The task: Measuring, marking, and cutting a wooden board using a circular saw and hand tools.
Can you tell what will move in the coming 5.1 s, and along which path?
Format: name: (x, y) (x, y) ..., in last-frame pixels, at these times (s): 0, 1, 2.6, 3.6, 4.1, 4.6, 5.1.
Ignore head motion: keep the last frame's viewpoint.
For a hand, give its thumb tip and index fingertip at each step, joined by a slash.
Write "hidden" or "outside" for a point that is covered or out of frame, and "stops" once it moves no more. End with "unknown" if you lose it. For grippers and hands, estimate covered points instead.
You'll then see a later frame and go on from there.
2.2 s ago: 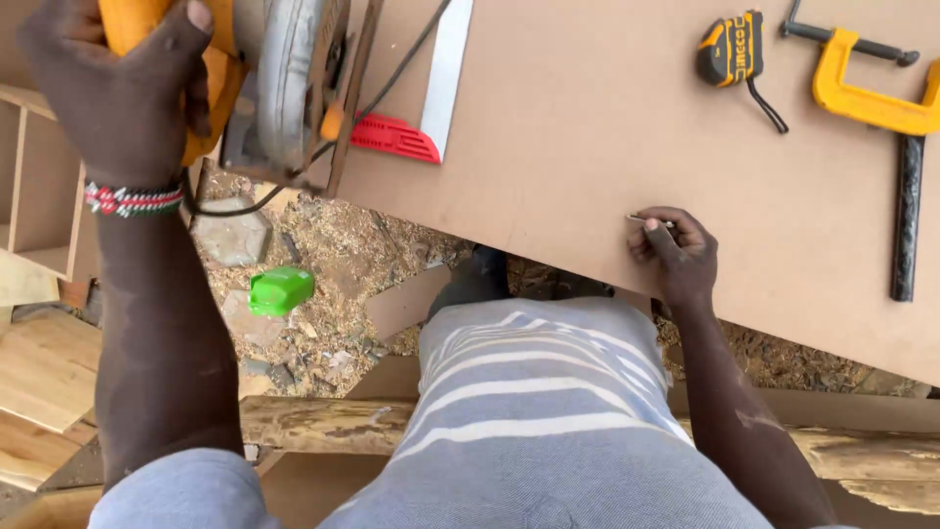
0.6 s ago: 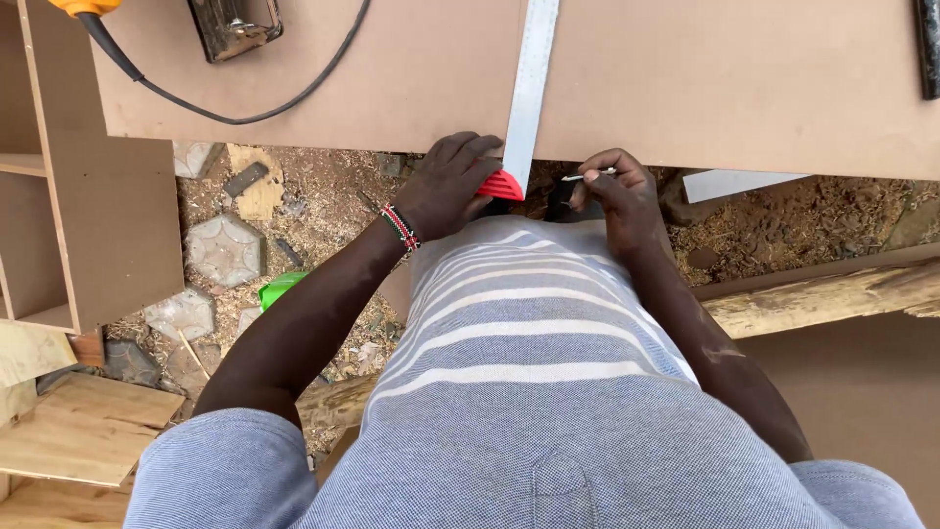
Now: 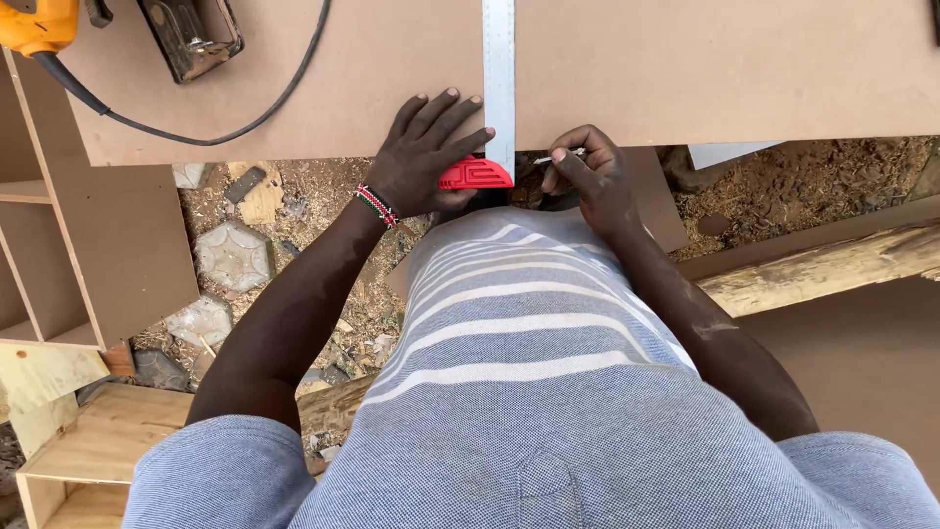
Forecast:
try square with red handle: (496, 150) (495, 146) (494, 146) (478, 132) (416, 87) (340, 24) (349, 29)
short pencil: (558, 156) (558, 158) hidden (599, 160) (605, 172) (597, 165) (647, 124)
left hand: (475, 185)/(492, 132) (474, 177)/(488, 131) (473, 184)/(486, 136) (445, 171)/(454, 122) (411, 129)/(382, 71) (354, 79)/(325, 35) (378, 80)/(337, 7)

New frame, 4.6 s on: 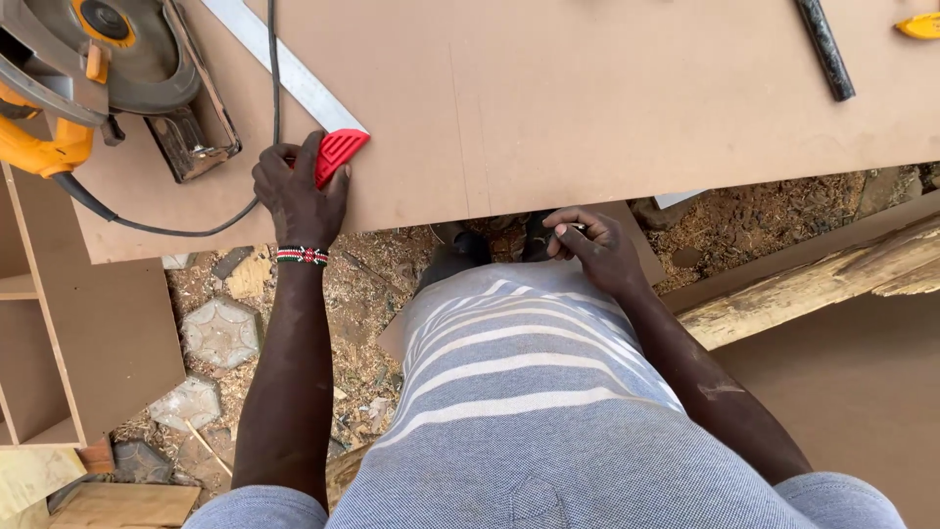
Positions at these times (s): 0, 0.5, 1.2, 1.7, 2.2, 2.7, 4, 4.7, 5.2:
short pencil: (570, 226) (608, 189) outside outside outside outside outside outside outside
yellow C-clamp: (919, 26) (919, 26) (919, 26) outside outside outside outside stops
black-handled hammer: (820, 41) (820, 41) (820, 41) (820, 41) (820, 41) outside outside stops
left hand: (345, 169)/(318, 136) (367, 169)/(329, 115) outside outside outside outside outside outside outside
right hand: (561, 225)/(547, 219) (591, 203)/(584, 191) (906, 12)/outside outside outside (816, 4)/outside outside outside outside

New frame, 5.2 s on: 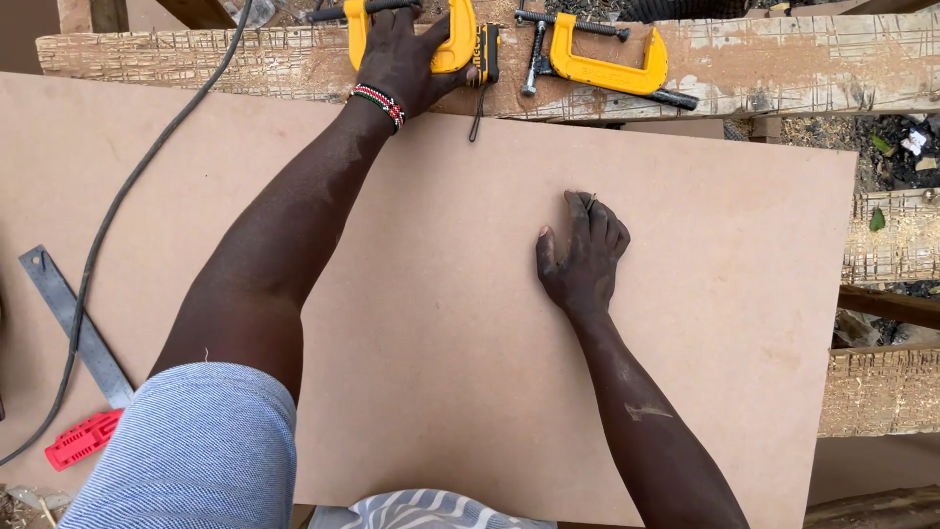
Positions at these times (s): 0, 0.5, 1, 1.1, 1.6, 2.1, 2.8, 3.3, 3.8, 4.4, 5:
short pencil: (592, 201) (588, 200) (586, 199) (588, 206) (556, 353) (295, 521) (349, 424) hidden hidden (375, 410) (266, 417)
yellow C-clamp: (411, 37) (369, 69) (385, 84) stops
small rectangular MDF board: (496, 453) (496, 453) (496, 453) (496, 453) (496, 453) (496, 453) (496, 453) (494, 408) (501, 430) (424, 517) outside
left hand: (474, 74)/(453, 19) (405, 95)/(402, 68) (496, 311)/(475, 254) (474, 404)/(453, 347) (220, 396)/(170, 360) outside/(317, 512) (371, 419)/(392, 392) unknown
right hand: (549, 231)/(571, 195) (547, 230)/(569, 193) (544, 232)/(563, 196) (543, 237)/(560, 205) (513, 363)/(527, 339) outside/(269, 525) (441, 449)/(437, 436) (451, 377)/(442, 373) (491, 410)/(479, 405) outside outside

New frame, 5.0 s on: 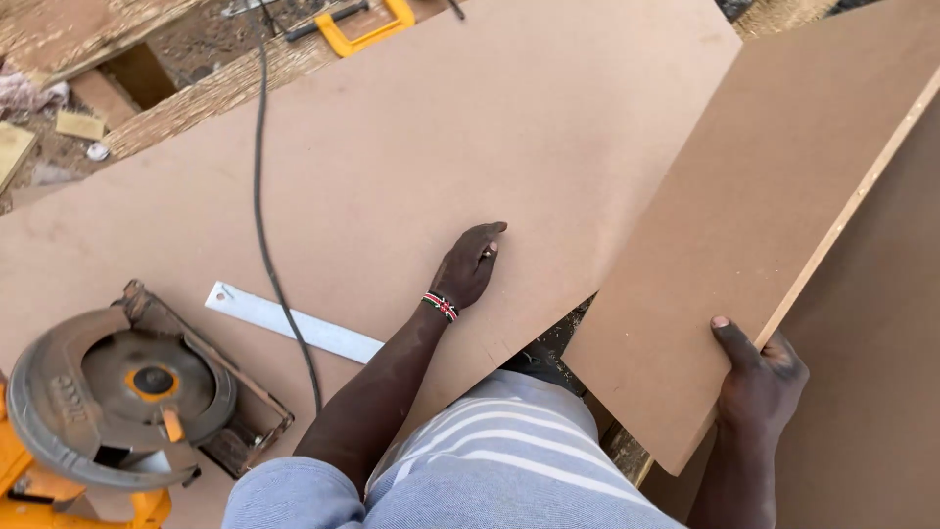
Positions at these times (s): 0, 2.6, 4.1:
short pencil: (489, 250) hidden (555, 344)
yellow C-clamp: (364, 29) (639, 205) (654, 226)
small rectangular MDF board: (764, 220) (509, 292) (562, 237)
left hand: (492, 246)/(503, 229) (436, 305)/(438, 280) (561, 324)/(540, 295)
right hand: (714, 321)/(721, 336) (631, 217)/(633, 214) (606, 305)/(589, 282)

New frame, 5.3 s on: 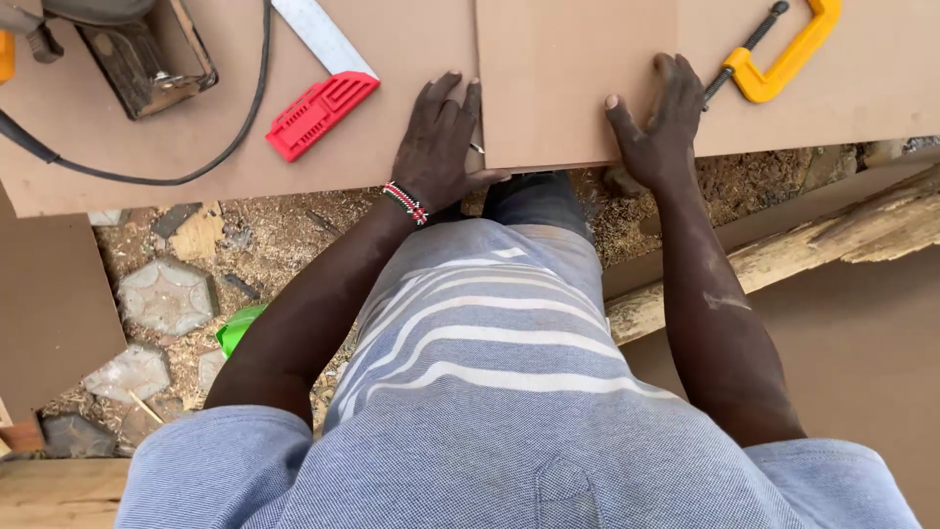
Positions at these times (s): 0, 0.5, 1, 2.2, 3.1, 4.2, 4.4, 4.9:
short pencil: (476, 147) (499, 146) (499, 153) (499, 156) stops
small rectangular MDF board: (577, 73) (603, 82) (606, 90) (601, 78) (596, 73) (601, 60) (599, 61) (601, 75)
left hand: (513, 178)/(477, 85) (532, 180)/(503, 85) (537, 177)/(501, 95) stops
right hand: (620, 98)/(657, 62) (634, 93)/(689, 67) (631, 113)/(675, 88) (627, 109)/(656, 87) stops

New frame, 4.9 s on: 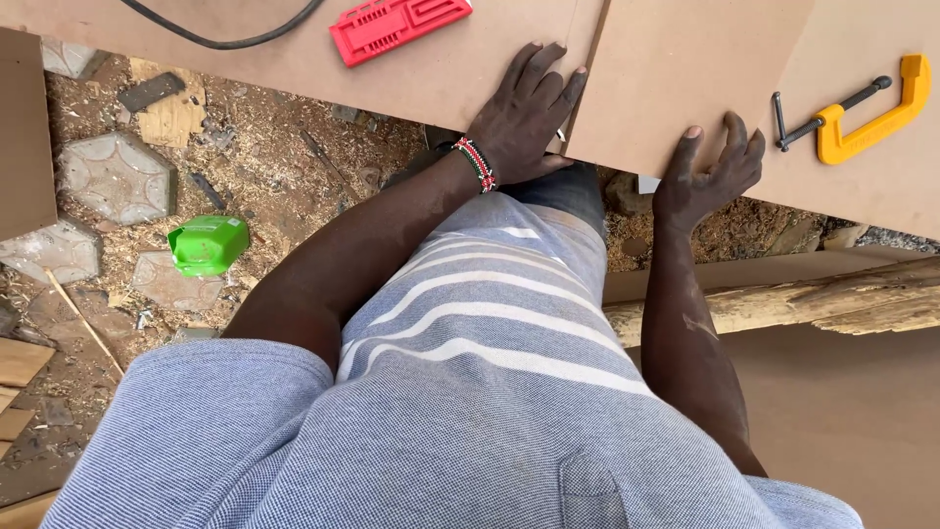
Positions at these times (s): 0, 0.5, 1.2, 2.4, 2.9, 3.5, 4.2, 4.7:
short pencil: (560, 135) (559, 135) (562, 136) (559, 139) (558, 138) (559, 139) (482, 157) (632, 120)
small rectangular MDF board: (690, 81) (689, 82) (690, 82) (698, 69) (697, 62) (696, 63) (684, 94) (684, 94)
left hand: (585, 162)/(585, 69) (581, 164)/(584, 70) (577, 157)/(586, 70) (578, 161)/(585, 72) (577, 163)/(585, 73) (579, 160)/(584, 73) (523, 141)/(524, 114) (690, 109)/(696, 97)
right hand: (701, 128)/(728, 116) (702, 127)/(728, 116) (700, 128)/(729, 115) (698, 132)/(729, 117) (698, 131)/(730, 116) (698, 132)/(728, 117) (816, 135)/(854, 114) unknown

